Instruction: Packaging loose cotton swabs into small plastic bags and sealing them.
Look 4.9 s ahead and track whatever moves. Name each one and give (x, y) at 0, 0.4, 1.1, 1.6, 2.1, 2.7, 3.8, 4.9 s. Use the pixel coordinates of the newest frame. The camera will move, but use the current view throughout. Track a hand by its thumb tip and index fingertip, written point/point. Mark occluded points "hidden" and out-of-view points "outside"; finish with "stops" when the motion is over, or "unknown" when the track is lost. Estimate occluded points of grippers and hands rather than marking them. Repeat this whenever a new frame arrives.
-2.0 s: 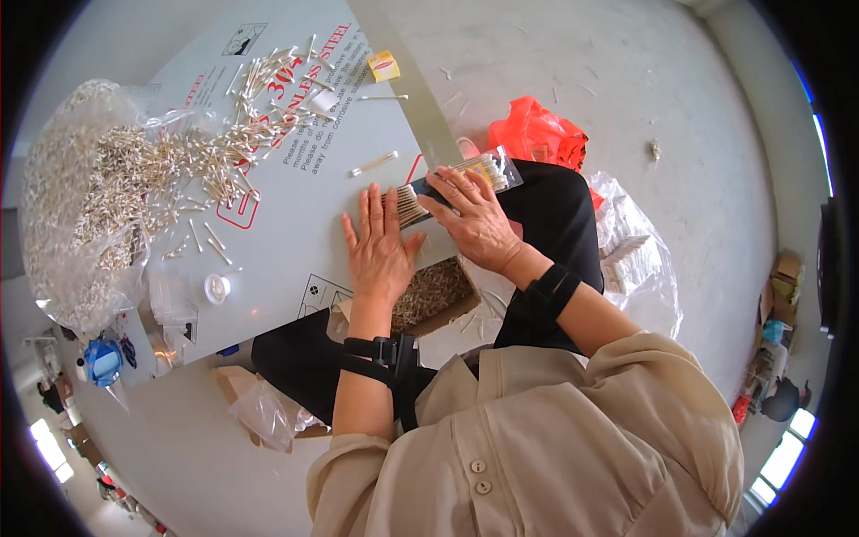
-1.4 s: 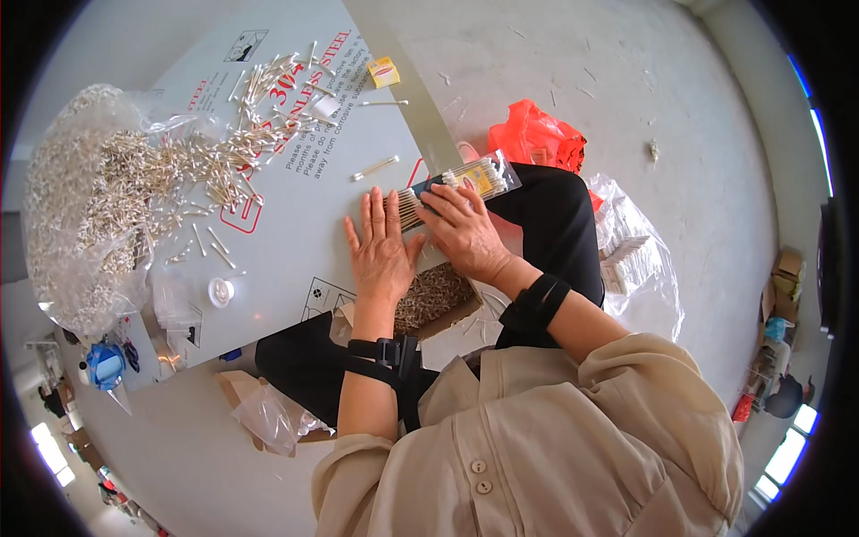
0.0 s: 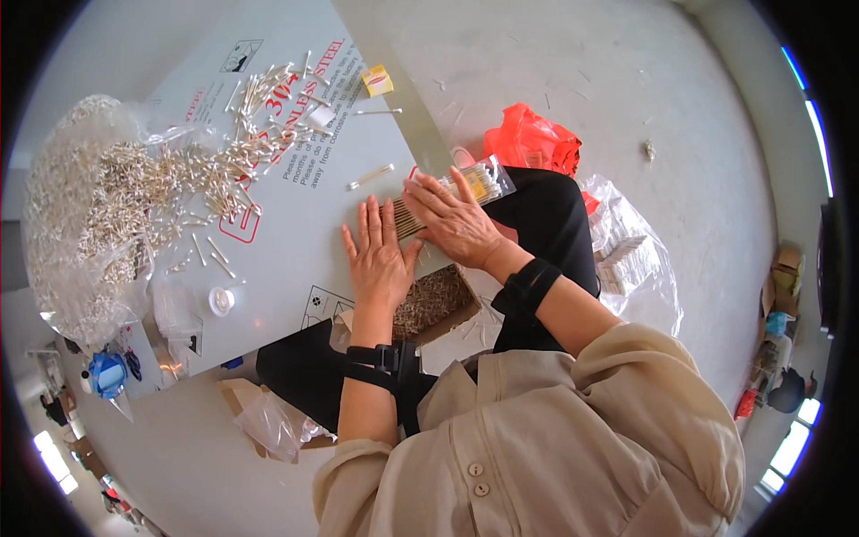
row of cotton swabs: (404, 217) (404, 214) (425, 202) (452, 193) hidden hidden hidden hidden
small clear bag with yellow label: (479, 183) (469, 189) (465, 190) (461, 189) (478, 182) (471, 185) stops
dark flat rectangular plate: (422, 204) (422, 204) (408, 207) (404, 217) (404, 209) (368, 172) stops
bunch of cotton swabs: hidden hidden hidden hidden hidden (246, 194) (314, 190) (343, 215)
right hand: (423, 232)/(406, 195) (460, 199)/(458, 162) (473, 171)/(477, 146) (469, 170)/(455, 161) (435, 193)/(429, 169) (388, 224)/(381, 221) (382, 230)/(380, 223) (380, 232)/(378, 224)

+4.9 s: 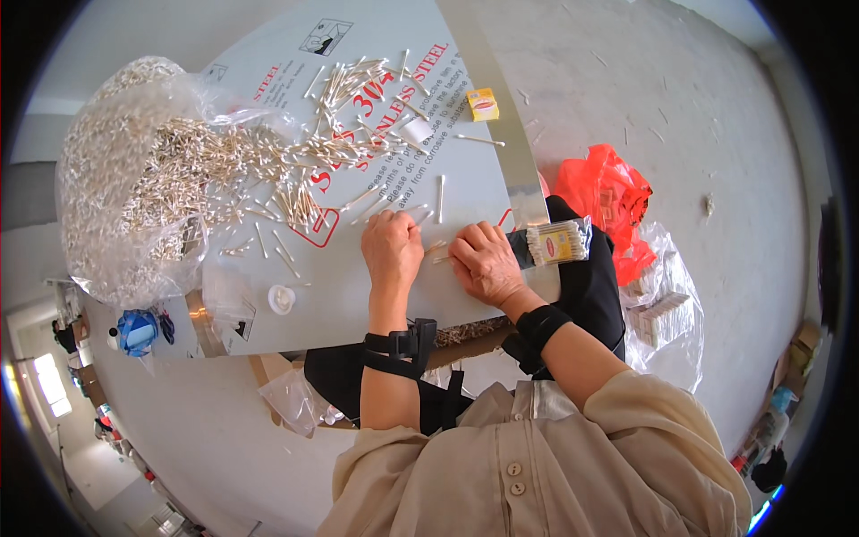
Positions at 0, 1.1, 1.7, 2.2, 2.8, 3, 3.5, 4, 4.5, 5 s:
bunch of cotton swabs: (424, 235) (423, 245) (440, 237) (452, 236) (455, 258) (457, 257) (463, 256) (462, 256) (466, 258) (460, 265)
left hand: (415, 226)/(408, 229) (360, 195)/(354, 192) (423, 225)/(421, 221) (455, 250)/(433, 208) (439, 260)/(412, 230) (441, 264)/(416, 233) (461, 284)/(445, 243) (470, 280)/(442, 236) (476, 282)/(460, 237) (450, 261)/(417, 228)
right hand: (459, 260)/(459, 254) (462, 259)/(460, 254) (461, 261)/(461, 256) (483, 230)/(482, 219) (480, 241)/(476, 216) (483, 238)/(477, 214) (480, 245)/(474, 238) (482, 235)/(473, 222) (495, 242)/(488, 220) (485, 255)/(481, 228)

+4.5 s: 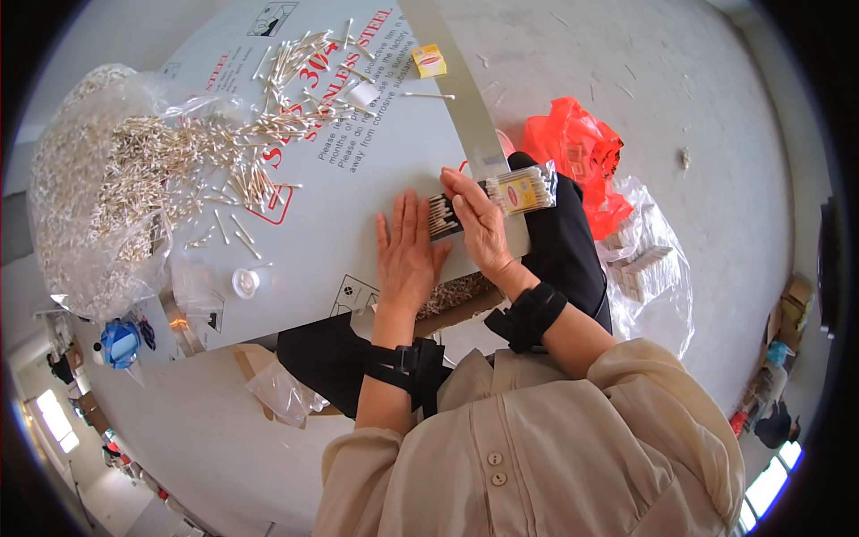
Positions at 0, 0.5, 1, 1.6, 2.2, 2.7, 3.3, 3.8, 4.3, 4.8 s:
left hand: (442, 243)/(419, 198) (408, 220)/(372, 191) (277, 207)/(269, 190) (395, 185)/(394, 186) (415, 198)/(411, 189) (410, 212)/(387, 182) (438, 243)/(414, 188) (411, 212)/(383, 180) (456, 245)/(419, 195) (458, 242)/(425, 194)
right hand: (455, 197)/(446, 176) (446, 212)/(439, 185) (453, 206)/(448, 182) (455, 204)/(452, 181) (460, 199)/(453, 178) (455, 193)/(446, 169) (464, 179)/(449, 159) (453, 193)/(445, 170) (473, 206)/(467, 190) (468, 224)/(469, 225)

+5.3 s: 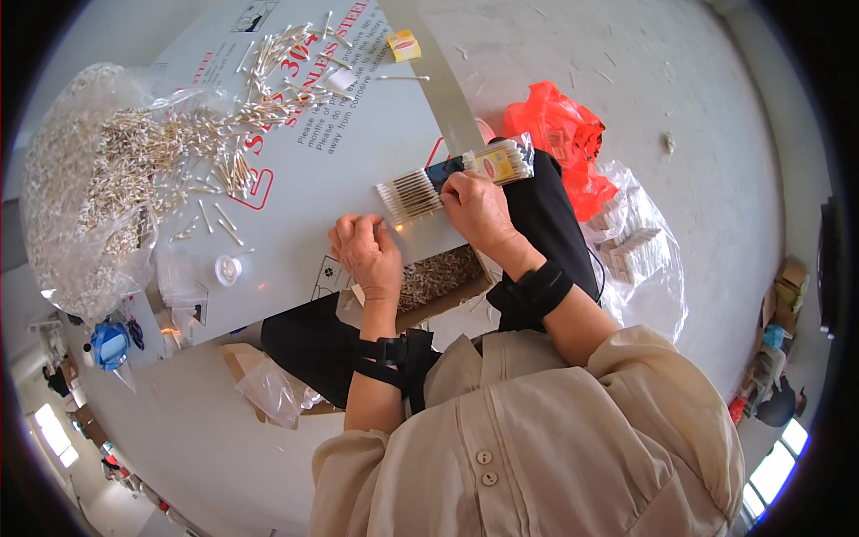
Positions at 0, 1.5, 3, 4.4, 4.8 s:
left hand: (381, 225)/(379, 221) (391, 218)/(385, 220) (377, 181)/(378, 169) (376, 188)/(352, 166) (376, 184)/(360, 161)
right hand: (446, 194)/(450, 194) (442, 199)/(446, 196) (438, 207)/(445, 198) (431, 163)/(423, 141) (426, 163)/(417, 145)

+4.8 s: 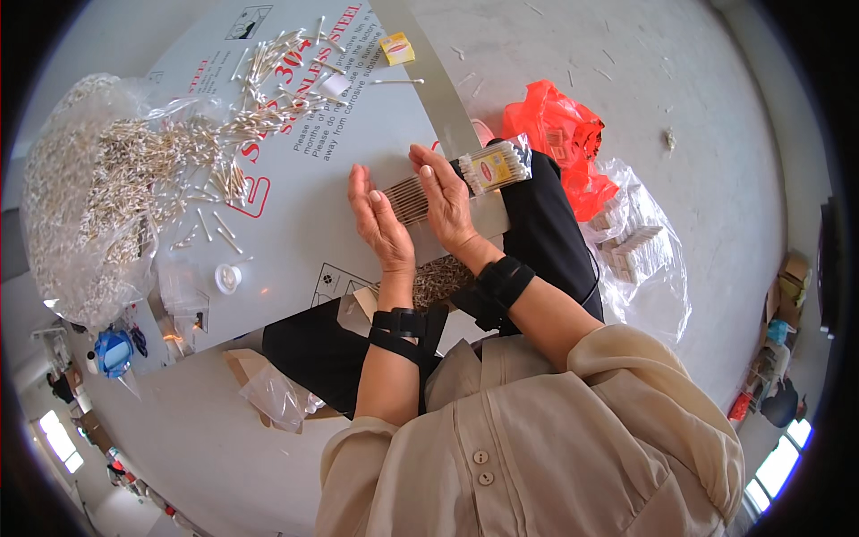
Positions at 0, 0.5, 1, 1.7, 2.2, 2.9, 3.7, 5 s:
left hand: (373, 189)/(358, 166) (433, 230)/(400, 182) unknown
right hand: (423, 166)/(414, 148) (443, 196)/(443, 192) (447, 207)/(447, 203) (443, 208)/(446, 205) (442, 212)/(444, 206) (442, 207)/(441, 196) (439, 210)/(435, 196) (439, 218)/(421, 171)

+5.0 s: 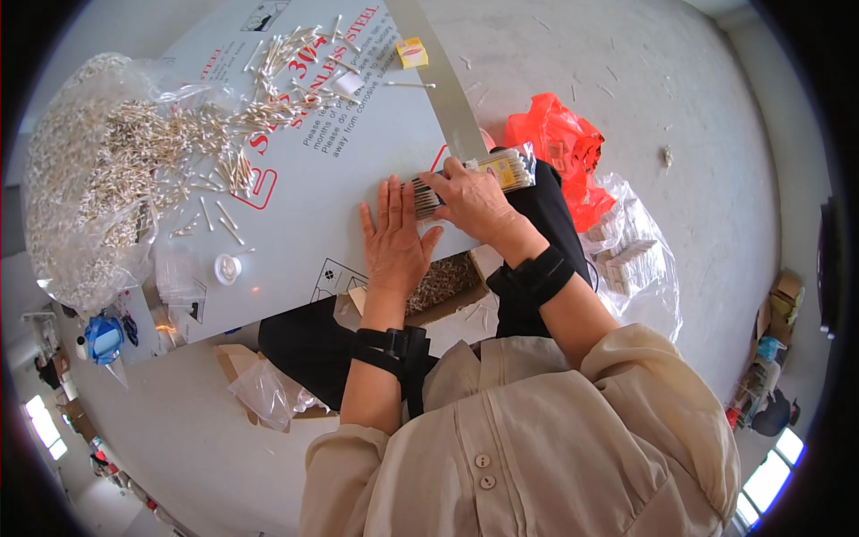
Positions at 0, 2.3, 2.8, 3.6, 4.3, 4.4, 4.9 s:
right hand: (442, 221)/(426, 174) (468, 198)/(470, 194) (467, 203)/(468, 201) (451, 195)/(453, 199) (452, 187)/(457, 189) (452, 204)/(457, 206) (444, 272)/(446, 271)

